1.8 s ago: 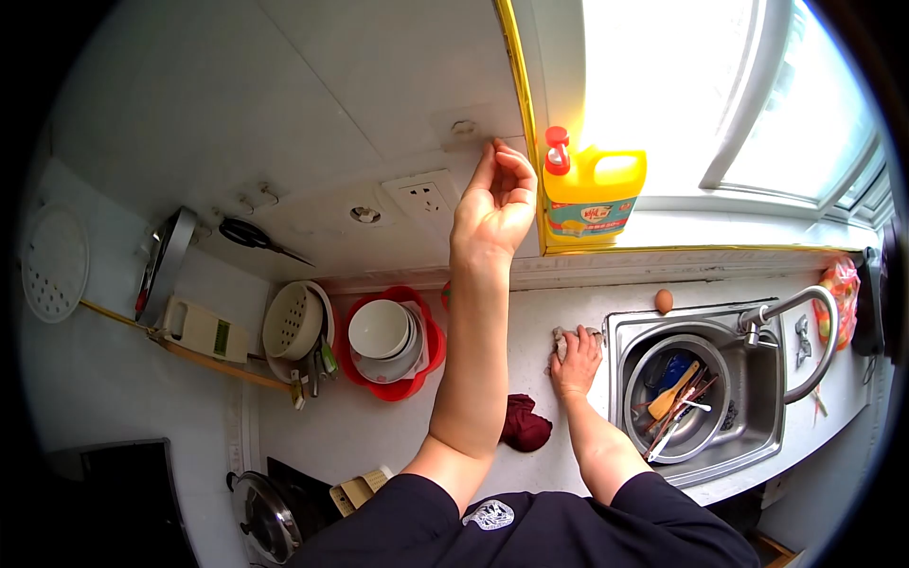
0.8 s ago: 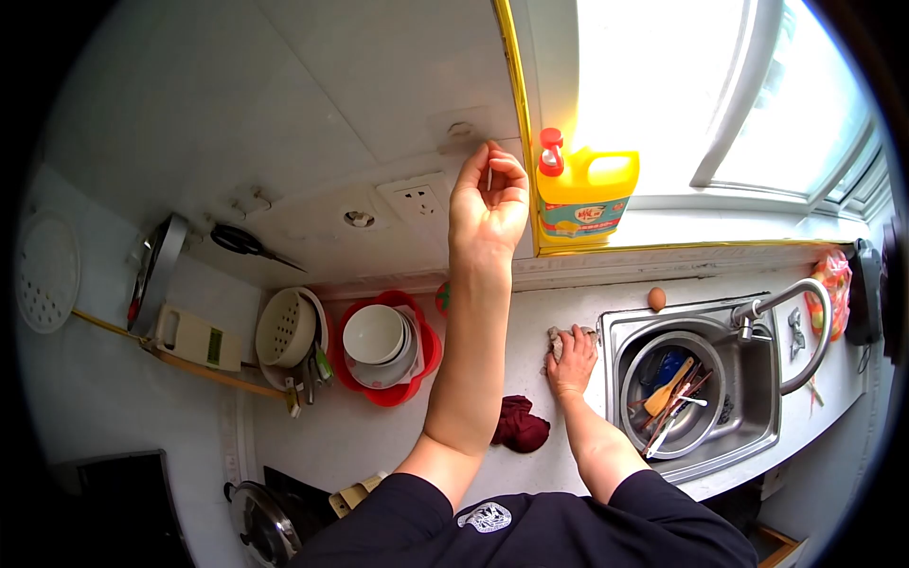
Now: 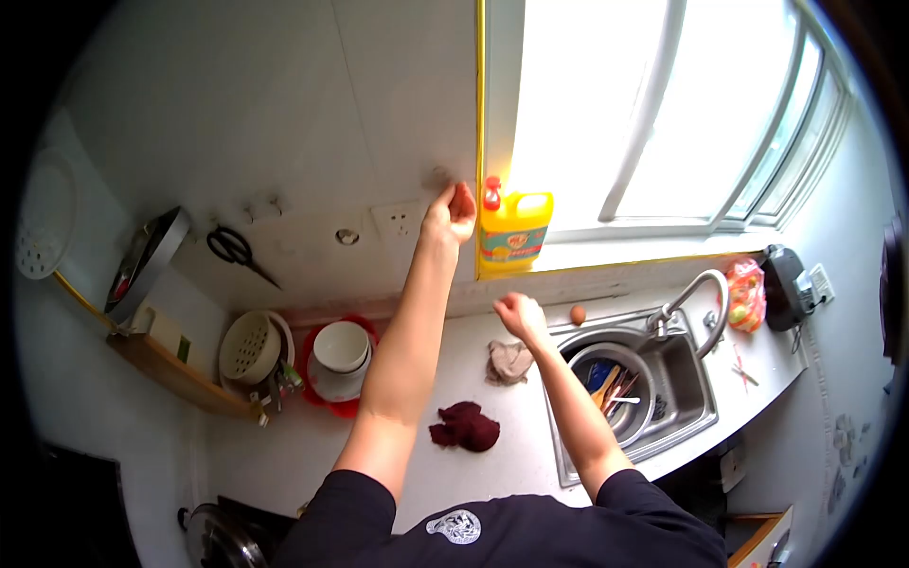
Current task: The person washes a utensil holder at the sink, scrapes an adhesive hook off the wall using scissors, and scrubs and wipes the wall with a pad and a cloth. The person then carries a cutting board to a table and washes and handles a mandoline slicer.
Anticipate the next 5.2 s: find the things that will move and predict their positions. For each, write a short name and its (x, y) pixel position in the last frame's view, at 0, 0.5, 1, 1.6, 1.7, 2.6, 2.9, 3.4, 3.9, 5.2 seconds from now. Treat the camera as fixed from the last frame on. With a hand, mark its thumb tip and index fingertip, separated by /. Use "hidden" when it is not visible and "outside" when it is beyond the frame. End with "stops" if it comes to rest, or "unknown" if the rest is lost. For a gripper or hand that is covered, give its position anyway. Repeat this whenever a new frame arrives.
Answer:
left hand: (449, 181)/(453, 184) (455, 182)/(447, 191) (449, 184)/(450, 192) (442, 185)/(442, 189) (440, 185)/(441, 188) (437, 183)/(439, 191) (437, 184)/(440, 194) (437, 182)/(442, 192) (430, 185)/(441, 189) (435, 179)/(437, 190)
right hand: (494, 306)/(503, 303) (455, 171)/(461, 186) (458, 178)/(455, 180) (455, 184)/(450, 191) (456, 181)/(450, 186) (453, 181)/(448, 187) (453, 180)/(449, 185) (453, 181)/(452, 186) (454, 181)/(447, 187) (449, 179)/(444, 186)

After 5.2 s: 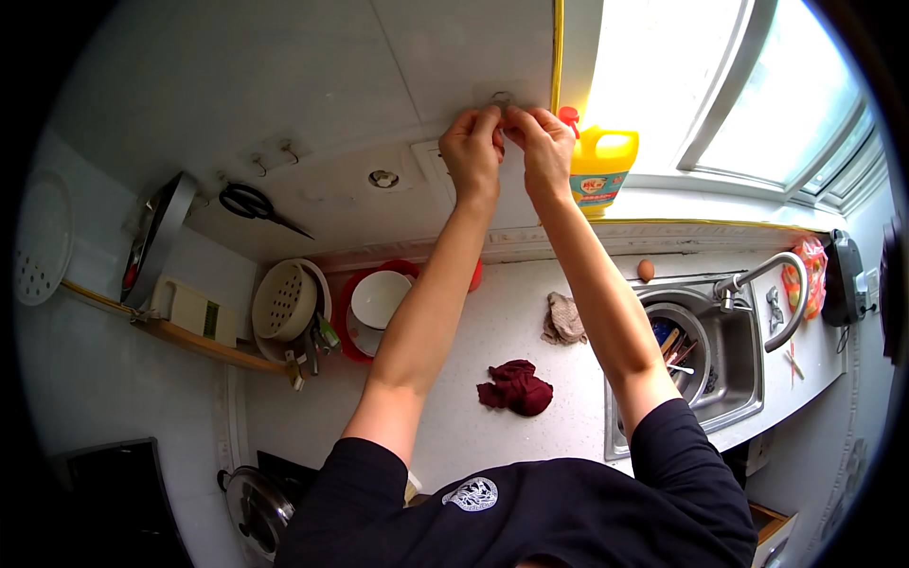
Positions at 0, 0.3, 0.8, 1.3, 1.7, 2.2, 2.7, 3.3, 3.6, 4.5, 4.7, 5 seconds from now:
black scissors: (266, 212) (266, 212) (266, 212) (266, 212) (258, 215) (244, 232) (390, 209) (580, 295) (573, 298) (575, 191) (570, 183) (566, 181)
left hand: (495, 109)/(498, 123) (494, 107)/(500, 128) (499, 114)/(494, 124) (499, 117)/(498, 126) (505, 131)/(498, 127) (500, 128)/(497, 128) (502, 134)/(495, 116) (537, 285)/(572, 268) (570, 264)/(595, 271) (491, 113)/(496, 123) (494, 110)/(497, 124) (503, 115)/(503, 130)
right hand: (515, 109)/(507, 119) (514, 109)/(507, 119) (513, 111)/(521, 121) (279, 221)/(290, 191) (246, 216)/(265, 210) (225, 212)/(237, 217) (462, 196)/(435, 193) (647, 377)/(635, 341) (626, 357)/(593, 351) (583, 226)/(603, 198) (581, 217)/(599, 190) (576, 213)/(593, 192)

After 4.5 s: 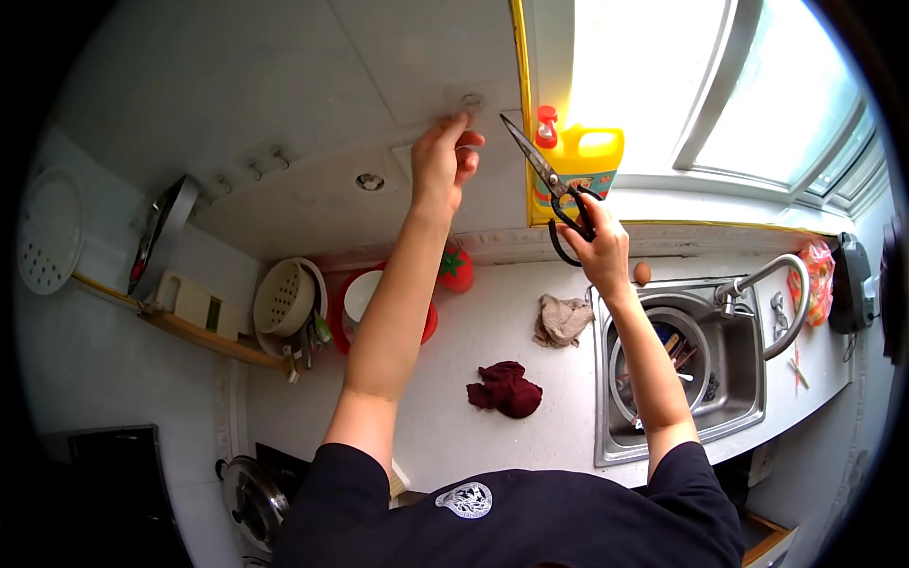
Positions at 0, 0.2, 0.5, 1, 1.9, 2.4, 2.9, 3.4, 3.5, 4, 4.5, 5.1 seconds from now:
black scissors: (557, 190) (552, 182) (548, 180) (552, 171) (555, 165) (564, 157) (581, 142) (580, 133) (582, 131) (581, 129) (585, 120) (584, 127)
right hand: (562, 225)/(583, 197) (559, 217)/(578, 189) (556, 213)/(574, 190) (563, 199)/(576, 181) (562, 187)/(574, 165) (573, 176)/(585, 153) (595, 155)/(602, 129) (594, 145)/(598, 118) (594, 143)/(599, 117) (592, 140)/(597, 113) (597, 130)/(600, 102) (595, 137)/(599, 107)

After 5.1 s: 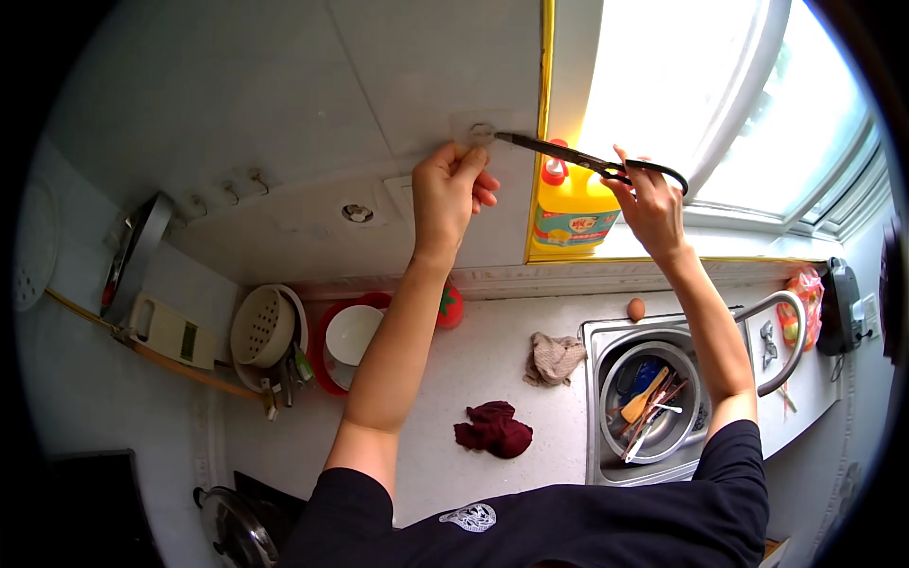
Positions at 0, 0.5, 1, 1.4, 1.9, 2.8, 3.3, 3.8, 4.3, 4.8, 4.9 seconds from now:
black scissors: (596, 165) (601, 179) (599, 158) (599, 155) (605, 169) (595, 159) (592, 157) (594, 171) (593, 190) (588, 204) (590, 207)
left hand: (483, 149)/(489, 167) (483, 151)/(487, 167) (483, 150)/(489, 166) (484, 149)/(490, 166) (480, 150)/(487, 168) (480, 151)/(487, 170) (482, 149)/(486, 167) (558, 178)/(569, 165) (497, 163)/(520, 157) (480, 143)/(488, 164) (475, 142)/(481, 165)
right hand: (609, 178)/(617, 145) (617, 195)/(626, 163) (613, 172)/(618, 140) (611, 170)/(616, 139) (617, 185)/(624, 151) (606, 175)/(612, 142) (602, 174)/(608, 139) (607, 194)/(618, 153) (603, 222)/(623, 198) (591, 242)/(620, 218) (591, 246)/(621, 224)

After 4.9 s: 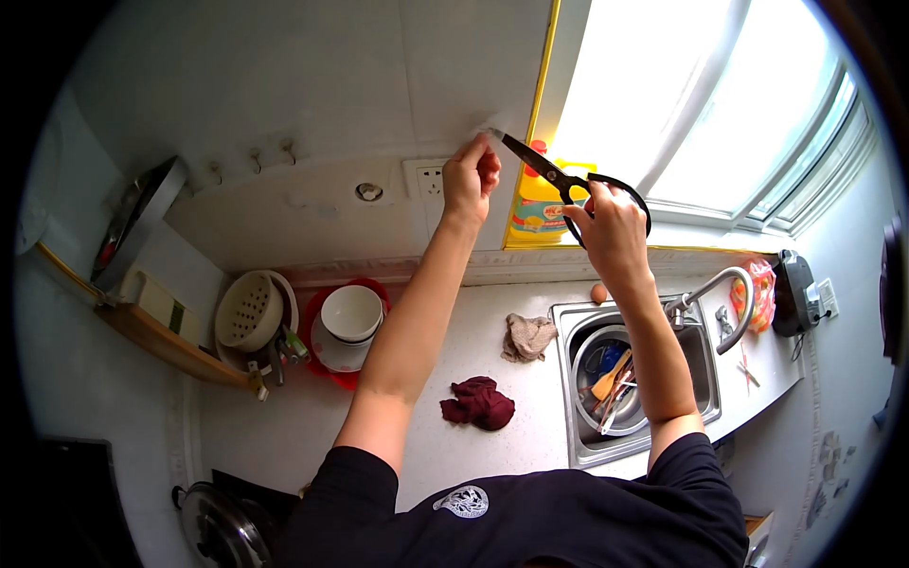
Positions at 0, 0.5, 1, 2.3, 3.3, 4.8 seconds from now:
black scissors: (568, 182) (588, 225) (538, 187) (545, 171) (464, 468) (473, 459)
clear adhesive hook: (489, 132) (476, 126) (478, 128) (474, 130) (413, 519) (477, 506)
left hand: (483, 135)/(487, 153) (471, 124)/(468, 140) (469, 129)/(464, 144) (454, 141)/(456, 164) (421, 518)/(423, 514) (480, 504)/(474, 493)
right hand: (570, 209)/(591, 194) (587, 249)/(604, 236) (538, 206)/(553, 194) (545, 186)/(562, 165) (472, 477)/(478, 468) (625, 417)/(626, 411)

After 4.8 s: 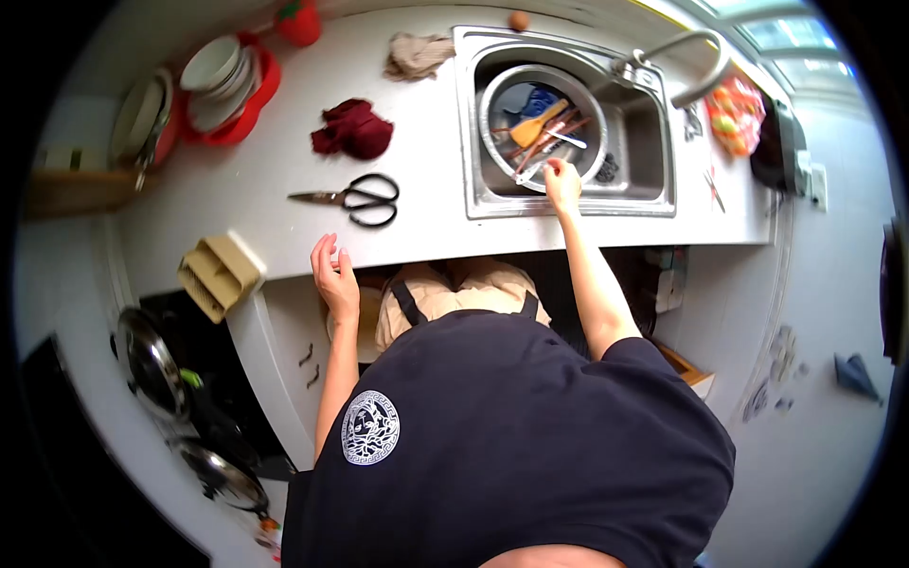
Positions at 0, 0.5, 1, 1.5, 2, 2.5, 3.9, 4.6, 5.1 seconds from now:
grey scrubbing pad: (693, 121) (693, 121) (693, 121) (630, 161) (516, 106) (536, 86) hidden outside outside
left hand: (342, 252)/(334, 237) (512, 176)/(499, 190) (580, 179)/(579, 169) (600, 172)/(592, 158) (466, 149)/(476, 141) (295, 137)/(293, 122) (303, 129)/(289, 111) stops
right hand: (547, 166)/(550, 162) (622, 181)/(624, 180) (688, 121)/(700, 118) (635, 151)/(633, 146) (511, 106)/(514, 100) (529, 84)/(540, 79) unknown

